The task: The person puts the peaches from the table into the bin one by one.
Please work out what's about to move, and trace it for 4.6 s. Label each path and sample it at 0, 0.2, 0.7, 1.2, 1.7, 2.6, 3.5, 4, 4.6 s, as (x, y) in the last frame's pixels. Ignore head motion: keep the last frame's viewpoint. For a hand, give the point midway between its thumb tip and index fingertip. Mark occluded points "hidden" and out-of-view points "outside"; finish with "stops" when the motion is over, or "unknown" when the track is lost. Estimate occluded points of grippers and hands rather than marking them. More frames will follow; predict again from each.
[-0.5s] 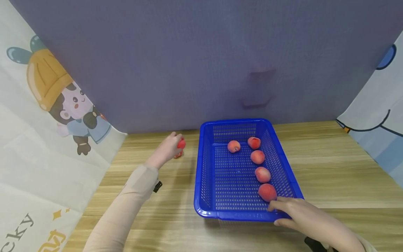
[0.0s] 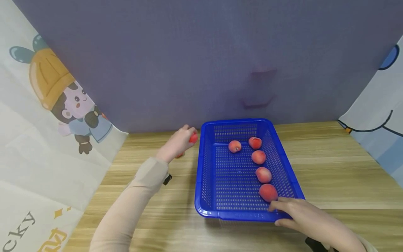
pink-red peach: (191, 138) (197, 136) (211, 134) (224, 134) (235, 137) (240, 148) (239, 155) (239, 158) (239, 159)
left hand: (197, 138) (202, 137) (216, 134) (230, 136) (241, 139) (245, 150) (243, 157) stops

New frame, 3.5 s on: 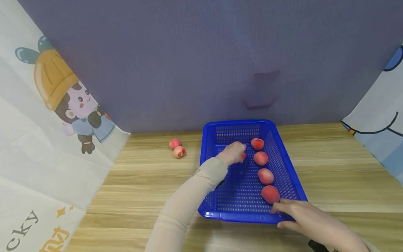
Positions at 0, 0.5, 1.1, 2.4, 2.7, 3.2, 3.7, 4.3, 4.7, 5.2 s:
left hand: (245, 158) (247, 159) (248, 159) (249, 158) (248, 155) (248, 153) (243, 149) (229, 143) (216, 140) (199, 139)

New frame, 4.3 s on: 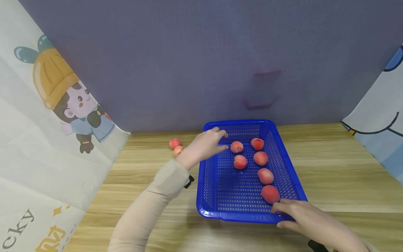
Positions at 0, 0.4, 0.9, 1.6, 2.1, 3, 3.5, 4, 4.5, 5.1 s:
pink-red peach: (179, 150) (179, 150) (179, 150) (179, 150) (179, 150) (179, 150) (180, 150) (180, 150) (183, 147) (187, 143)
left hand: (230, 143) (216, 140) (199, 139) (187, 143) (184, 146) (184, 149) (184, 150) (184, 150) (189, 146) (191, 142)

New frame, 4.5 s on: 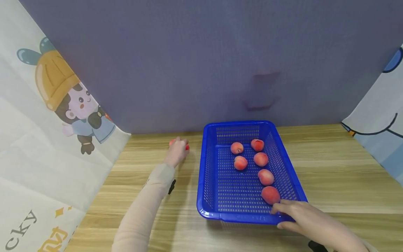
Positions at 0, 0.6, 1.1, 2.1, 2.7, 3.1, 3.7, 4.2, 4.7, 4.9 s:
pink-red peach: (184, 148) (187, 144) (188, 140) (210, 137) (227, 143) (238, 150) (248, 161) (247, 170) (246, 174) (246, 175)
left hand: (189, 147) (192, 143) (193, 140) (215, 137) (233, 145) (244, 152) (254, 162) (253, 171) (252, 176) (252, 178)

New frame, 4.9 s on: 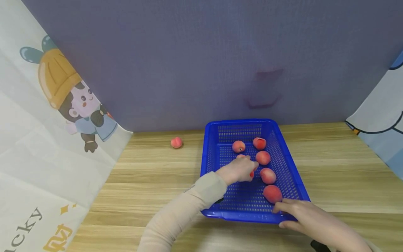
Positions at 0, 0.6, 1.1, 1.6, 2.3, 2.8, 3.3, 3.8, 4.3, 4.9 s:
left hand: (254, 176) (255, 178) (254, 180) (254, 180) (254, 180) (259, 177) (257, 166) (241, 153) (214, 138) (193, 132)

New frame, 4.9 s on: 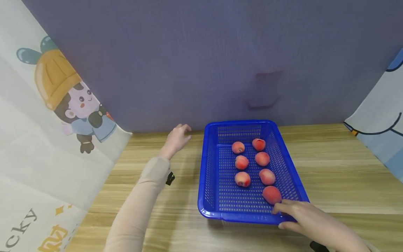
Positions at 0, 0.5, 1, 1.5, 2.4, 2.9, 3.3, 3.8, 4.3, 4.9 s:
pink-red peach: (176, 144) (176, 144) (176, 144) (177, 144) (178, 144) (182, 141) (187, 139) (189, 135) (195, 132) (210, 134)
left hand: (192, 133) (184, 137) (182, 141) (182, 142) (183, 143) (187, 141) (191, 139) (193, 136) (199, 133) (215, 136)

